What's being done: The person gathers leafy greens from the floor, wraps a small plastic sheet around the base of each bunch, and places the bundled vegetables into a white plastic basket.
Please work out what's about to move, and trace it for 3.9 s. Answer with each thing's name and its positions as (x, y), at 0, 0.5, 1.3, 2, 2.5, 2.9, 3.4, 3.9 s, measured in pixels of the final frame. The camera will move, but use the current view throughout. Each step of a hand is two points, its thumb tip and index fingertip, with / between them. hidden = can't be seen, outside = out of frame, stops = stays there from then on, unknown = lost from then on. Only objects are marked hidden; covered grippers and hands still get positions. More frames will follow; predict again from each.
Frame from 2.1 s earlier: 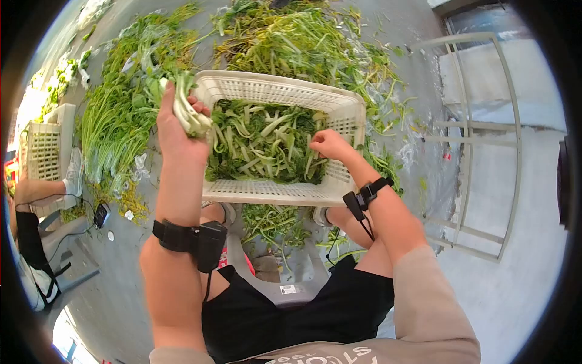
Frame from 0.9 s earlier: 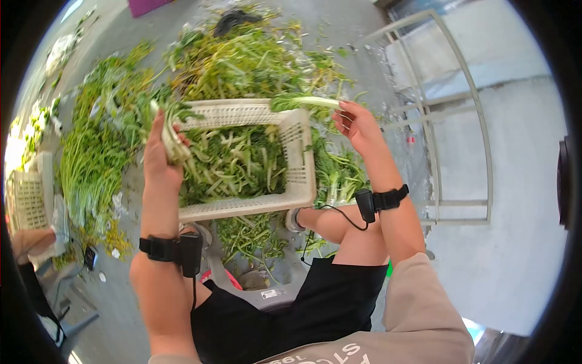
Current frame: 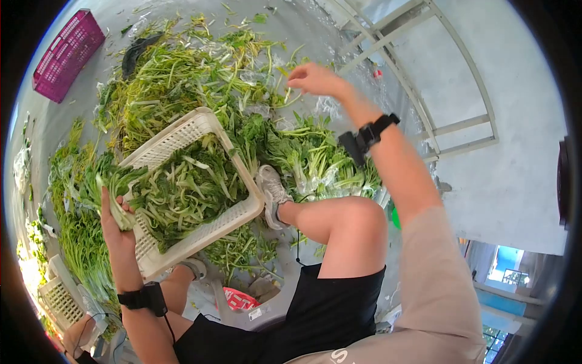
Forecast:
bunch of leafy greens with white stems: (109, 188) (123, 192) (137, 185) (137, 184) (144, 244) outside outside (180, 309)
small clear plastic sheet: hidden hidden (259, 157) (308, 133) (429, 208) hidden outside (240, 321)
left hand: (104, 192)/(107, 185) (116, 195)/(116, 188) (128, 192)/(132, 190) (130, 188)/(137, 189) (156, 271)/(162, 257) outside outside (206, 328)/(200, 302)
right hand: (288, 83)/(290, 83) (287, 132)/(288, 132) (269, 152)/(268, 155) (337, 131)/(331, 131) (460, 207)/(457, 208) unknown

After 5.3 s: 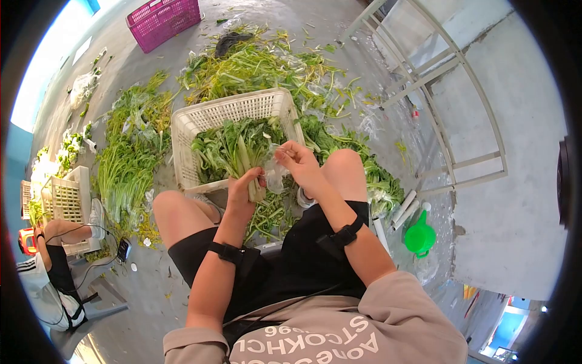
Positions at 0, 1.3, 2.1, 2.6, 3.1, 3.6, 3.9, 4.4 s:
bunch of leafy greens with white stems: (246, 157) (258, 158) (257, 158) (249, 157) (254, 159) (272, 155) (286, 146) (282, 146)
small clear plastic sheet: (275, 171) (278, 196) (289, 192) (272, 179) (270, 196) (275, 194) (270, 178) (261, 175)
left hand: (256, 168)/(258, 168) (233, 160)/(270, 164) (255, 164)/(263, 170) (251, 163)/(254, 162) (254, 163)/(254, 160) (258, 162)/(266, 161) (261, 169)/(262, 172) (240, 156)/(243, 161)
right hand: (276, 151)/(278, 157) (262, 183)/(268, 175) (274, 173)/(275, 167) (275, 157)/(284, 151) (258, 185)/(260, 181) (270, 182)/(266, 172) (283, 170)/(276, 160) (276, 173)/(273, 157)

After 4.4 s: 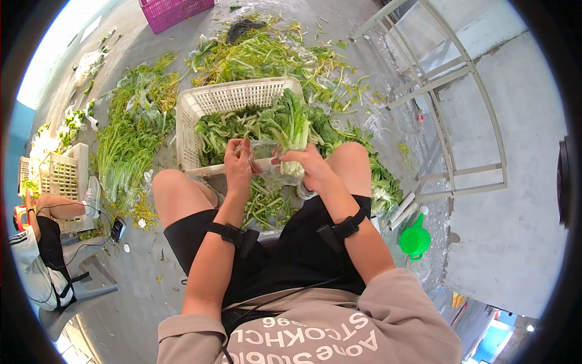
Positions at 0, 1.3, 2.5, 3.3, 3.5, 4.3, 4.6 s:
bunch of leafy greens with white stems: (291, 132) (279, 130) (276, 130) (292, 137) (292, 136) (275, 139) (277, 138)
left hand: (247, 138)/(249, 144) (263, 142)/(263, 147) (267, 145)/(267, 148) (261, 146)/(259, 149) (263, 148)/(260, 149) (254, 164)/(258, 148) (258, 159)/(259, 148)
right hand: (283, 158)/(280, 142) (274, 152)/(271, 144) (286, 147)/(280, 138) (272, 153)/(269, 152) stops

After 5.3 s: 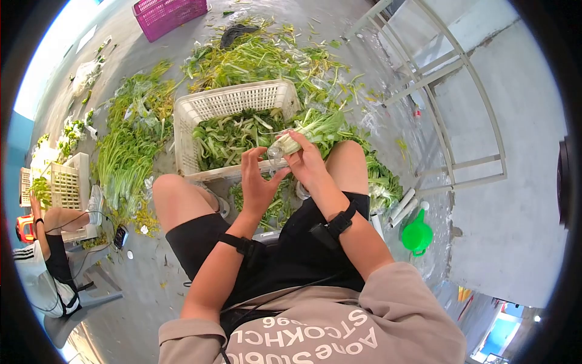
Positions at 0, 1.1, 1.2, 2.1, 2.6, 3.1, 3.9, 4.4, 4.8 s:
bunch of leafy greens with white stems: (307, 135) (291, 134) (291, 131) (285, 133) (293, 132) (294, 124) (390, 189) (389, 164) (367, 173)
small clear plastic sheet: (280, 152) (274, 159) (276, 159) (274, 162) (278, 153) hidden hidden (379, 179) (359, 183)
left hand: (285, 169)/(267, 153) (263, 155)/(260, 154) (266, 156)/(263, 154) (264, 160)/(270, 156) (272, 163)/(274, 155) (244, 156)/(247, 153) (274, 184)/(273, 186) (274, 197)/(272, 198) (273, 200)/(271, 201)
right hand: (294, 133)/(287, 131) (275, 147)/(269, 145) (277, 148)/(269, 144) (266, 156)/(261, 147) (267, 155)/(264, 148) (280, 142)/(281, 145) (382, 195)/(384, 205) (383, 174)/(388, 177) (362, 196)/(365, 198)

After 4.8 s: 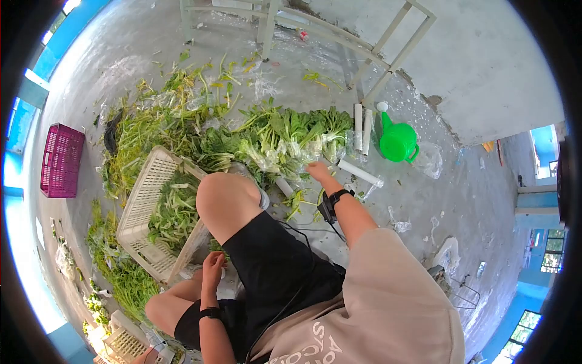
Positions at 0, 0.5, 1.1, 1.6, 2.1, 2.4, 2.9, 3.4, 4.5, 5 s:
handful of loose leafy greens: (218, 146) (218, 146) (211, 154) (216, 152) (214, 154) (218, 144) (217, 150) (214, 145) (183, 207) (183, 207)
left hand: (222, 254)/(224, 254) (181, 234)/(186, 230) (169, 230)/(174, 229) (181, 230)/(185, 231) (179, 224)/(183, 225) (183, 227)/(186, 227) (186, 227)/(191, 226) (185, 229)/(188, 227) (188, 235)/(191, 233) (184, 224)/(189, 225)
right hand: (303, 167)/(310, 163) (276, 166)/(279, 170) (222, 163)/(226, 155) (223, 169)/(219, 149) (223, 152)/(223, 144) (218, 142)/(223, 139) (223, 164)/(217, 150) (217, 145)/(224, 133) (215, 160)/(220, 156) (221, 173)/(218, 161)

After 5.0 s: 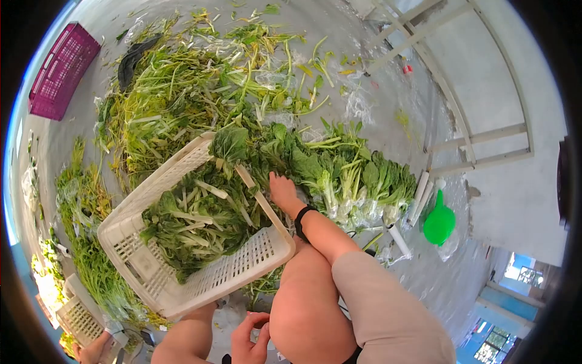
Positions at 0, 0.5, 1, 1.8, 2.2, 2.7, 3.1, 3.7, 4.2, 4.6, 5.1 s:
white plastic basket: (195, 226) (195, 226) (195, 226) (189, 233) (185, 234) (180, 246) stops
small head of leafy greens: (268, 166) (266, 167) (182, 238) (152, 246) (152, 246) (152, 246) (152, 246) (152, 246) (152, 246) hidden hidden
broad pale vegetable stalk: hidden hidden hidden hidden (226, 216) (120, 309) (138, 292) (131, 295) (127, 299) (118, 289) (129, 277)
slender stalks with green leaves: hidden hidden hidden hidden hidden hidden (211, 247) (245, 211) (228, 210) (170, 233) (150, 270)
left hand: (269, 325)/(270, 317) (273, 327)/(275, 318) (286, 326)/(283, 315) (246, 318)/(241, 312) (219, 312)/(212, 304) (127, 299)/(147, 301) (124, 284)/(131, 276) (115, 285)/(124, 275) (106, 286)/(115, 276) (113, 281)/(119, 278) (137, 276)/(142, 269)
right hand: (273, 192)/(274, 174) (275, 177)/(277, 167) (249, 239)/(232, 211) (218, 188)/(220, 184) (234, 201)/(237, 202) (138, 305)/(128, 300) (175, 224)/(181, 221) (230, 205)/(239, 204) (220, 199)/(229, 195) (165, 230)/(171, 218) (145, 265)/(147, 253)

